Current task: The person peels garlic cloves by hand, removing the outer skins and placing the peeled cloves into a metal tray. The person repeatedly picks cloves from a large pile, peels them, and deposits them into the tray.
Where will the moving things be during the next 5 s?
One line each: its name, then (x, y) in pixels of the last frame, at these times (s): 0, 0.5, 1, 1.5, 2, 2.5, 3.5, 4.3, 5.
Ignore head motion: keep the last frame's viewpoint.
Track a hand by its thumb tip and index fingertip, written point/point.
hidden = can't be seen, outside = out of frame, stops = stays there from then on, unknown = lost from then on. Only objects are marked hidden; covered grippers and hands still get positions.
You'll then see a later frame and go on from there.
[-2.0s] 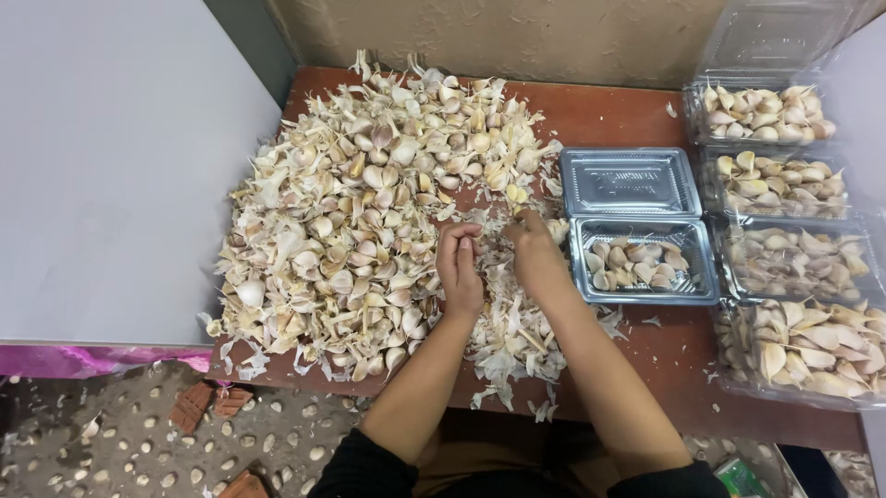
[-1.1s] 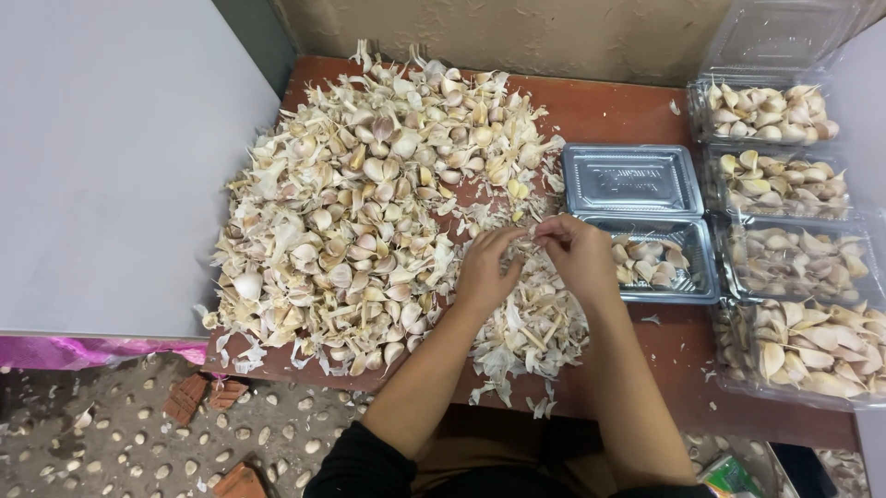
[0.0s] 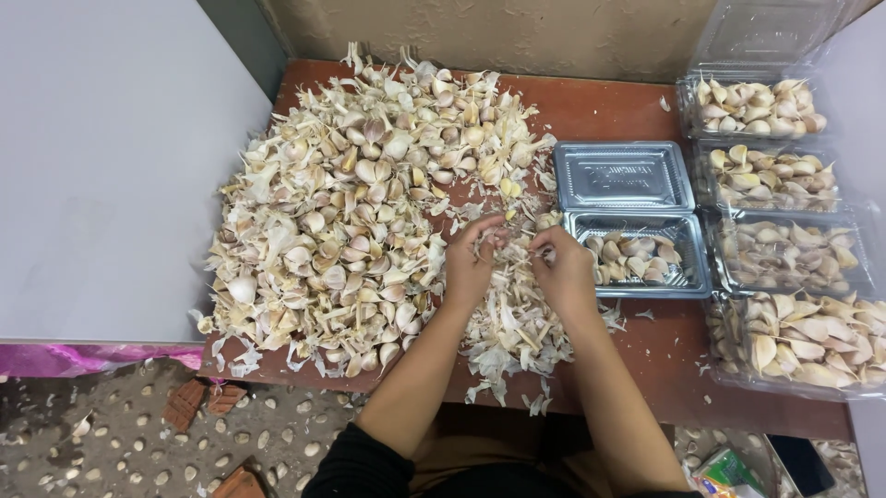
slender garlic clove: (487, 241) (500, 239) (520, 246) (576, 243) (635, 247) (634, 249) hidden hidden hidden
pale garlic clove: hidden hidden hidden hidden hidden hidden hidden (474, 229) (525, 254)
left hand: (489, 243)/(504, 224) (497, 238)/(508, 218) (520, 250)/(520, 236) (537, 270)/(535, 237) (512, 279)/(522, 259) (501, 253)/(508, 236) (435, 234)/(449, 218) (452, 226)/(453, 213) (482, 239)/(488, 229)
right hand: (536, 258)/(532, 246) (532, 269)/(517, 256) (527, 252)/(526, 232) (571, 249)/(576, 235) (632, 250)/(644, 242) (632, 254)/(644, 249) (521, 296)/(514, 281) (477, 234)/(476, 222) (533, 252)/(524, 238)

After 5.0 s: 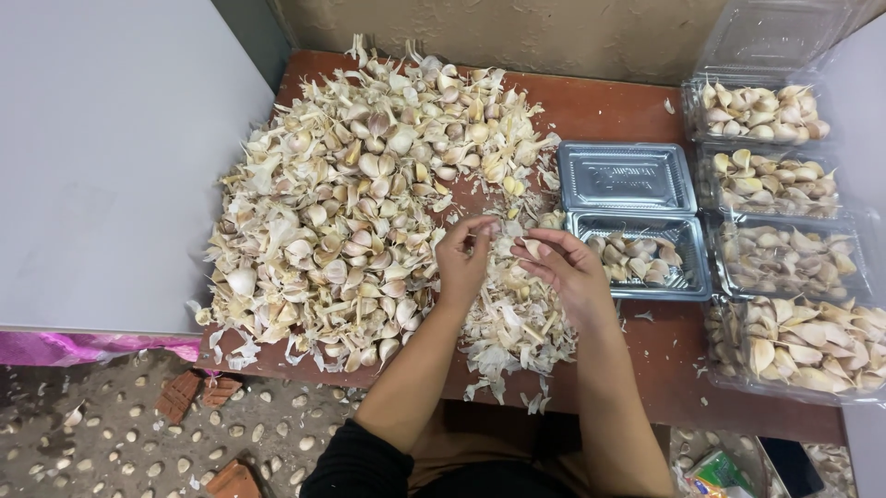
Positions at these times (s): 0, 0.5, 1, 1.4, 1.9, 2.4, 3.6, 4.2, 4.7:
pale garlic clove: (532, 249) (615, 241) hidden hidden hidden hidden hidden hidden hidden
plump garlic clove: hidden hidden hidden hidden hidden (517, 216) (547, 253) (539, 256) (538, 254)
left hand: (488, 233)/(495, 223) (476, 239)/(487, 208) (452, 232)/(454, 208) (438, 228)/(444, 209) (449, 220)/(454, 207) (484, 226)/(474, 193) (536, 258)/(533, 254) (525, 249)/(525, 247) (527, 253)/(528, 248)
right hand: (540, 247)/(531, 233) (603, 241)/(601, 225) (458, 220)/(450, 160) (436, 216)/(439, 183) (467, 210)/(460, 207) (518, 212)/(504, 195) (543, 258)/(551, 237) (547, 259)/(544, 244) (529, 264)/(536, 242)

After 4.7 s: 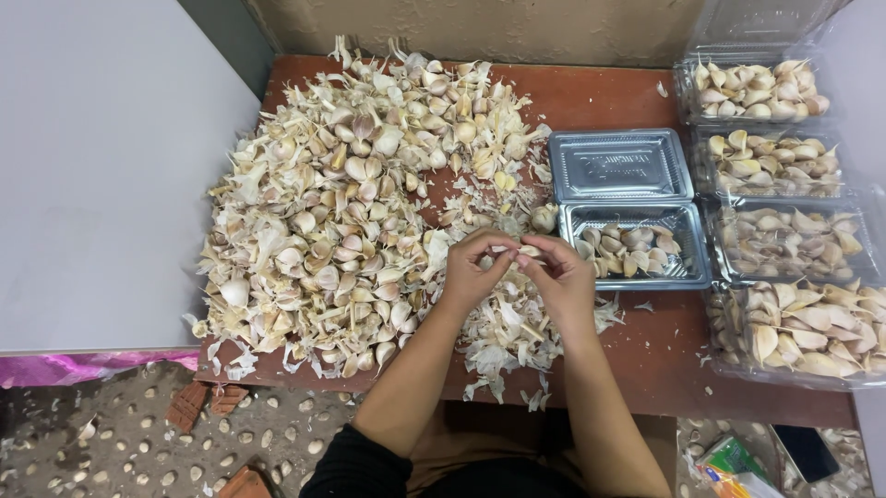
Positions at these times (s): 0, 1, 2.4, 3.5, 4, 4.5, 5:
left hand: (518, 251)/(518, 246) (489, 233)/(494, 232) (510, 251)/(496, 254) (523, 257)/(527, 246) (427, 233)/(450, 224) (398, 239)/(429, 225) (400, 236)/(428, 224)
right hand: (519, 262)/(526, 240) (537, 270)/(530, 241) (542, 268)/(539, 239) (560, 258)/(561, 257) (524, 255)/(525, 240) (461, 266)/(441, 252) (449, 230)/(437, 221)

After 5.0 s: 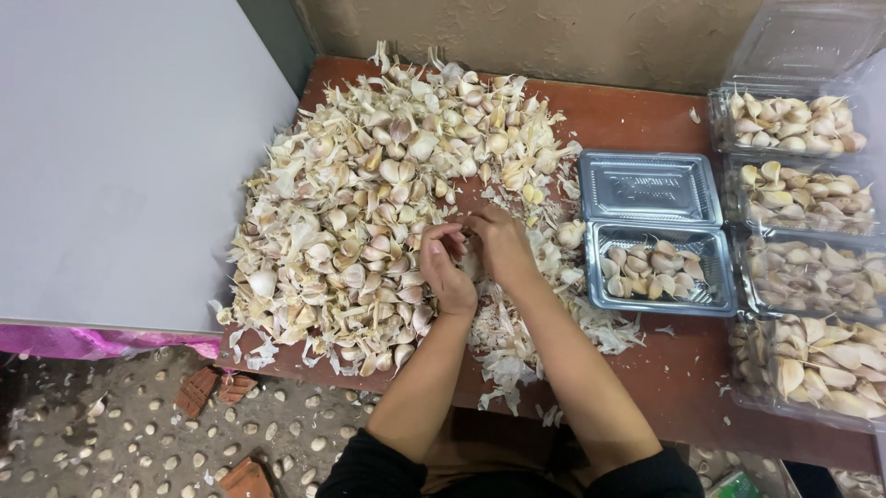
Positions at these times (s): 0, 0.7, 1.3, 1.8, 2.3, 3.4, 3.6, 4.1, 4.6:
pinkish garlic clove: hidden (535, 243) (546, 259) (671, 252) hidden hidden hidden hidden hidden
left hand: (431, 239)/(459, 229) (529, 250)/(525, 239) (541, 263)/(540, 252) (531, 251)/(535, 248) (541, 282)/(550, 279) (475, 233)/(501, 226) stops
right hand: (474, 237)/(463, 227) (531, 242)/(535, 228) (547, 271)/(553, 251) (657, 256)/(671, 239) (551, 305)/(541, 295) (604, 286)/(608, 275) (599, 297)/(603, 286) (593, 340)/(576, 304) (560, 314)/(551, 305)

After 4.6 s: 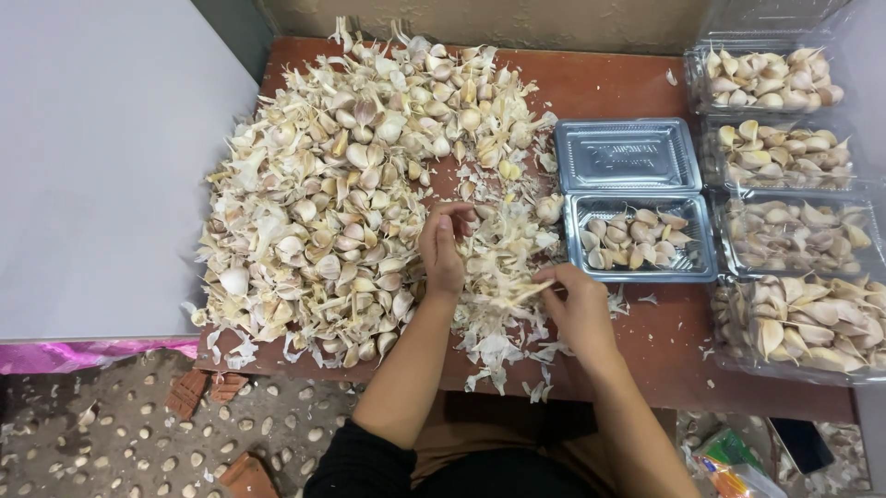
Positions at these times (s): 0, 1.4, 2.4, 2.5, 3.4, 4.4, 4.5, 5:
small garlic clove: hidden (534, 266) (530, 251) (532, 249) (646, 225) hidden hidden hidden
bunch of garlic skins and stalk: hidden hidden hidden hidden (529, 275) (560, 257) (558, 254) (498, 255)
left hand: (444, 215)/(472, 209) (536, 275)/(535, 244) (521, 246)/(521, 238) (522, 245)/(522, 236) (480, 221)/(485, 219) (445, 217)/(470, 219) (439, 217)/(465, 219) (422, 220)/(454, 217)
right hand: (543, 290)/(533, 282) (538, 276)/(547, 255) (537, 258)/(550, 248) (538, 256)/(552, 248) (645, 219)/(661, 228) (555, 254)/(568, 235) (550, 252)/(561, 230) (491, 300)/(479, 266)

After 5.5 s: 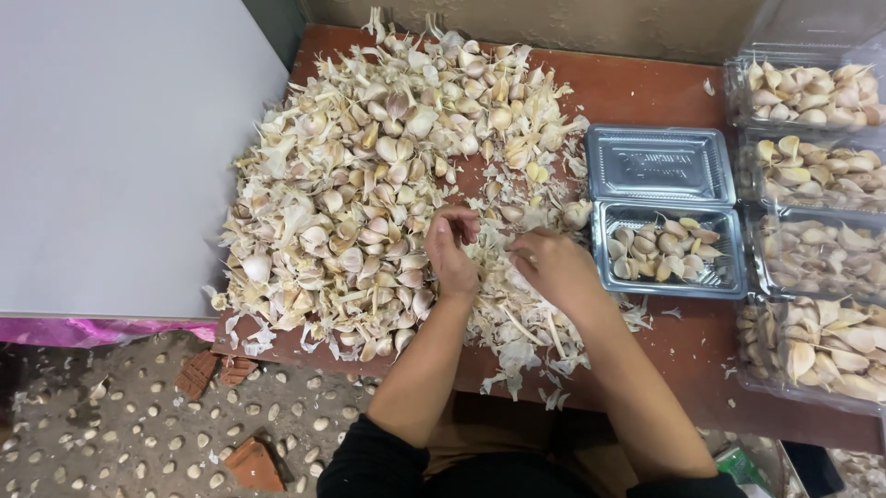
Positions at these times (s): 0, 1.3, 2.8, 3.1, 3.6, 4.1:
left hand: (438, 219)/(474, 217) (514, 232)/(519, 220) (550, 255)/(548, 235) (535, 243)/(542, 235) (460, 222)/(474, 209) (461, 220)/(472, 207)
right hand: (517, 264)/(512, 256) (585, 249)/(576, 220) (563, 238)/(554, 229) (562, 249)/(561, 231) (569, 215)/(568, 197) (496, 210)/(495, 196)

